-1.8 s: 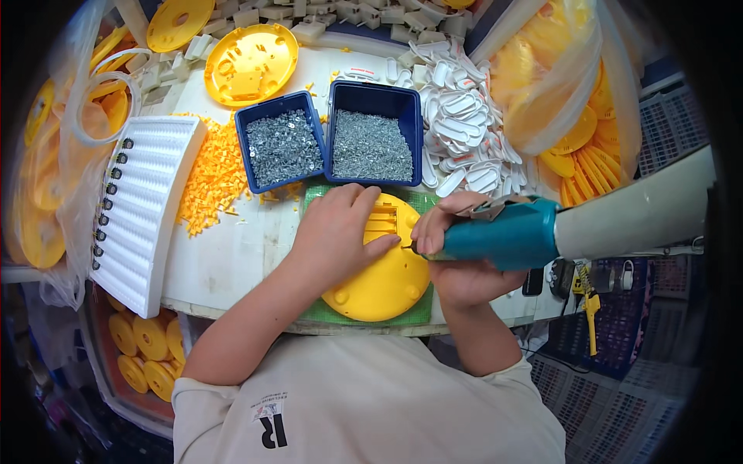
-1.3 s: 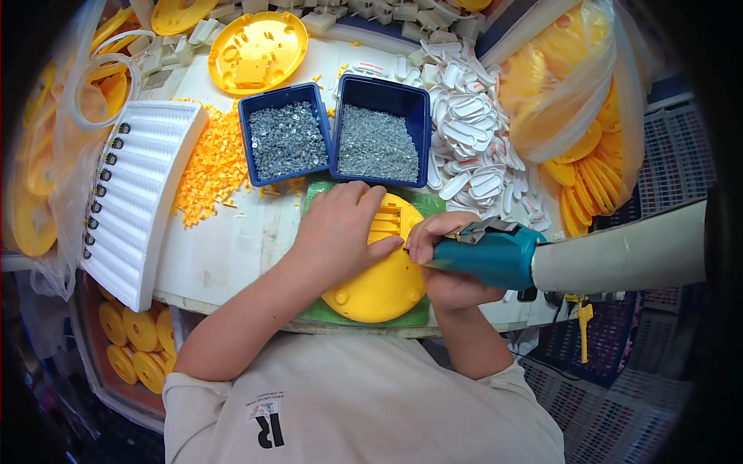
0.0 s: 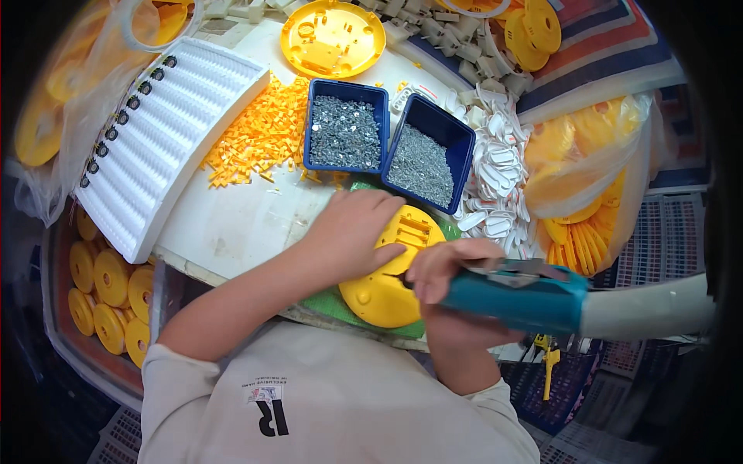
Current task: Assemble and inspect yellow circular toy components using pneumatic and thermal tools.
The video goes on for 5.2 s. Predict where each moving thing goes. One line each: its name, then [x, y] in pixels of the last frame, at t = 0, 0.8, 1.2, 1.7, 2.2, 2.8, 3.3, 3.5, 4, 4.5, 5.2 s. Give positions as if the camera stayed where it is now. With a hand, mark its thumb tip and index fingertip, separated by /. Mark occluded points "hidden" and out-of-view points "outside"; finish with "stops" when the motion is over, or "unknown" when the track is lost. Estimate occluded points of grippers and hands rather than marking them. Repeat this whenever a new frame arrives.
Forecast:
teal electric screwdriver: [513, 297] [447, 232] [523, 222] [478, 191] [545, 234] [513, 221] [502, 219] [541, 273] [504, 290] [527, 320] [481, 347]
left hand: [390, 245]/[396, 205] [372, 259]/[362, 210] [383, 248]/[377, 200] [398, 235]/[395, 202] [413, 240]/[418, 211] [430, 250]/[423, 216] [423, 246]/[429, 209] [429, 261]/[432, 233] [430, 296]/[430, 273] [418, 297]/[431, 272] [393, 315]/[413, 289]
right hand: [538, 315]/[454, 237] [489, 253]/[385, 201] [559, 252]/[479, 163] [518, 209]/[435, 164] [568, 259]/[512, 185] [536, 239]/[482, 193] [523, 242]/[473, 186] [556, 304]/[510, 222] [520, 311]/[476, 257] [533, 350]/[506, 273] [486, 372]/[450, 306]

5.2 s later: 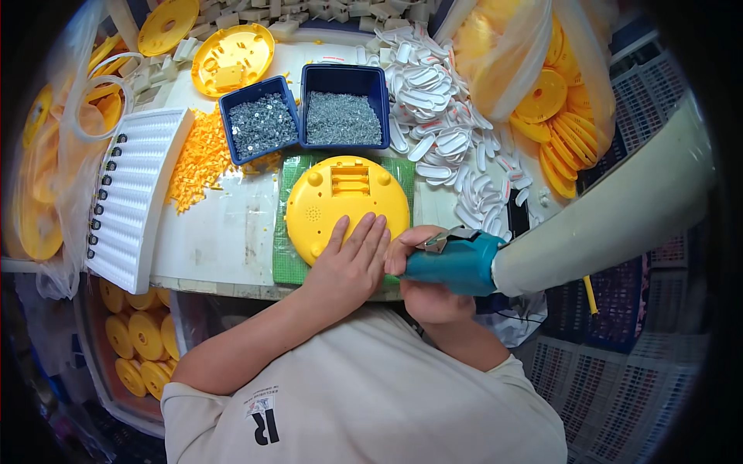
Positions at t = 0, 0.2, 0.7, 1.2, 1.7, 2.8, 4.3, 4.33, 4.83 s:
teal electric screwdriver: [455, 262] [466, 255] [392, 269] [399, 257] [397, 196] [465, 169] [370, 53] stops
assembled round yellow toy: [347, 216] [347, 215] [346, 213] [346, 214] [342, 215] [347, 213] [353, 184] [354, 186] [349, 250]
left hand: [375, 268]/[384, 235] [369, 272]/[380, 231] [323, 270]/[341, 236] [327, 270]/[340, 239] [322, 273]/[319, 242] [385, 264]/[377, 211] [333, 207]/[326, 160] [332, 209]/[327, 162] [321, 295]/[336, 283]
right hand: [471, 289]/[404, 230] [481, 281]/[414, 215] [373, 281]/[320, 237] [377, 285]/[320, 231] [402, 210]/[326, 166] [477, 189]/[413, 130] [398, 193]/[393, 155] [398, 193]/[392, 157] [395, 227]/[387, 206]

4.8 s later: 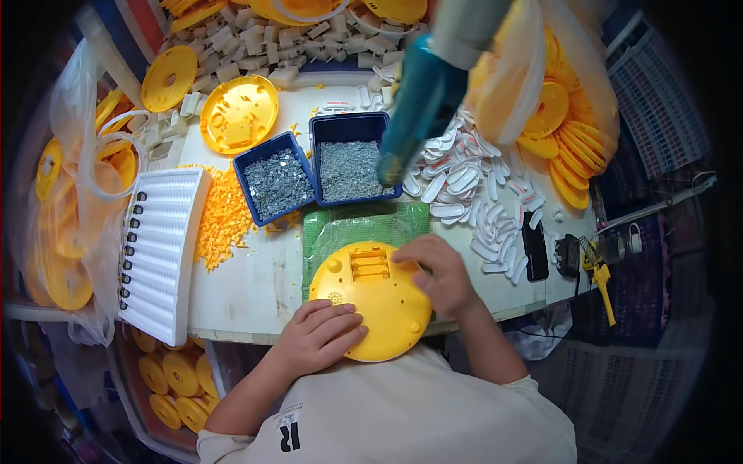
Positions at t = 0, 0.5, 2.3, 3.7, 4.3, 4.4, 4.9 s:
assembled round yellow toy: [370, 300] [219, 364] [192, 281] [201, 268] hidden hidden hidden
left hand: [348, 341]/[361, 331] [229, 381]/[176, 333] [210, 272]/[195, 262] [198, 271]/[197, 278] [143, 345]/[141, 343] [141, 360]/[139, 360] [139, 177]/[135, 172]
right hand: [411, 276]/[402, 256] [417, 238]/[411, 219] [327, 287]/[335, 286] [339, 279]/[349, 278] [315, 309]/[319, 306] [313, 314]/[315, 311] [300, 324]/[302, 322]

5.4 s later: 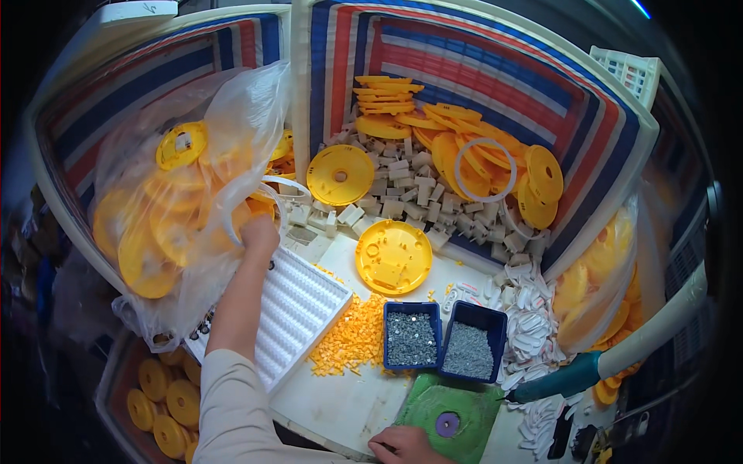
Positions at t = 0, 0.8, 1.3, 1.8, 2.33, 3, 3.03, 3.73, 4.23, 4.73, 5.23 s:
round yellow base shell: [258, 212] [393, 217] [408, 272] [408, 272] [408, 272] [408, 272] [408, 272] [410, 265] [445, 406] [439, 430] [440, 434]
white plastic ring: [255, 216] [315, 274] [266, 293] [300, 248] [311, 286] [304, 174] [306, 180] [313, 230] stops
white plastic ring: hidden [355, 234] [362, 251] [362, 251] [357, 245] [328, 245] stops
left hand: [267, 230]/[265, 226] [344, 241]/[350, 224] [310, 300]/[313, 274] [310, 256]/[310, 242] [368, 277]/[361, 268] [361, 211]/[332, 220] [358, 209]/[330, 221] [373, 265]/[378, 259] [389, 340]/[407, 347] [402, 241]/[404, 230] [410, 239]/[412, 228]
right hand: [372, 447]/[374, 446] [366, 443]/[367, 442] [367, 442]/[368, 440] [369, 442]/[369, 440] [367, 443]/[367, 441] [366, 441]/[366, 439] [367, 441]/[367, 439] [376, 430]/[373, 431] [430, 432]/[475, 394] outside/[428, 444] [449, 449]/[451, 438]

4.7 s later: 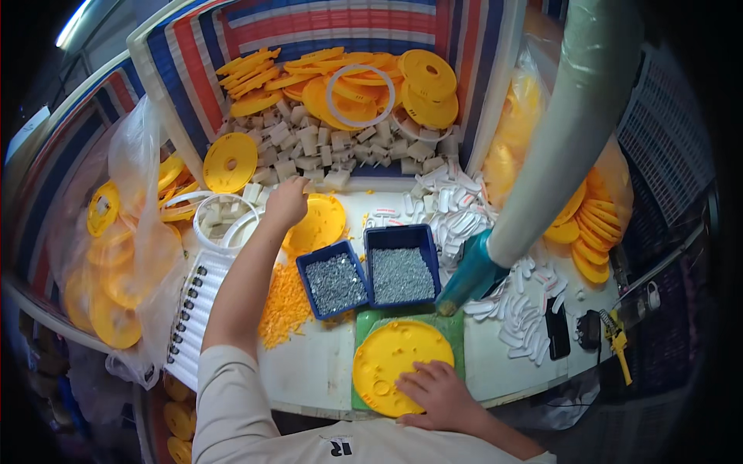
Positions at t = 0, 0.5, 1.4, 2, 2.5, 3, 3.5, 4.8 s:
small white gearbox: hidden [309, 179] [426, 370] [404, 360] stops
left hand: [306, 195]/[305, 185] [310, 190]/[308, 180] [363, 372]/[350, 344] [398, 378]/[396, 343] [398, 381]/[407, 347] [398, 291]/[398, 274] [391, 280]/[388, 276] [393, 356]/[396, 347]
right hand: [402, 409]/[400, 384] [420, 385]/[416, 372] [433, 378]/[439, 370] [409, 367]/[419, 361] [434, 342]/[437, 334] [417, 277]/[419, 274] [439, 309]/[441, 299] [435, 304]/[435, 295]

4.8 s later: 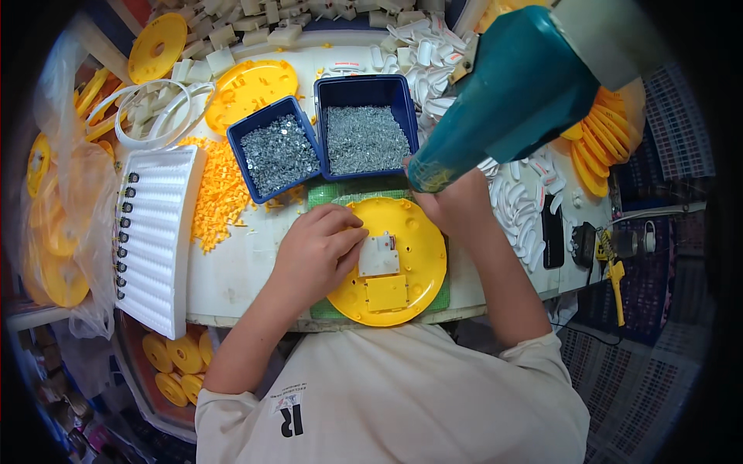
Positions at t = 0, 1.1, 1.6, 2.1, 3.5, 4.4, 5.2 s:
teal electric screwdriver: [505, 99] [505, 99] [505, 99] [505, 99] [495, 254] [486, 204] [466, 202]
left hand: [358, 246]/[362, 234] [352, 157]/[343, 146] [340, 243]/[331, 235] [367, 285]/[357, 275] [387, 275]/[388, 230] [366, 300]/[371, 264] [363, 300]/[369, 272]
right hand: [413, 177]/[412, 166] [390, 148]/[396, 144] [410, 264]/[414, 255] [412, 261]/[415, 254] [521, 261]/[430, 229] [530, 227]/[416, 169] [503, 217]/[391, 173]

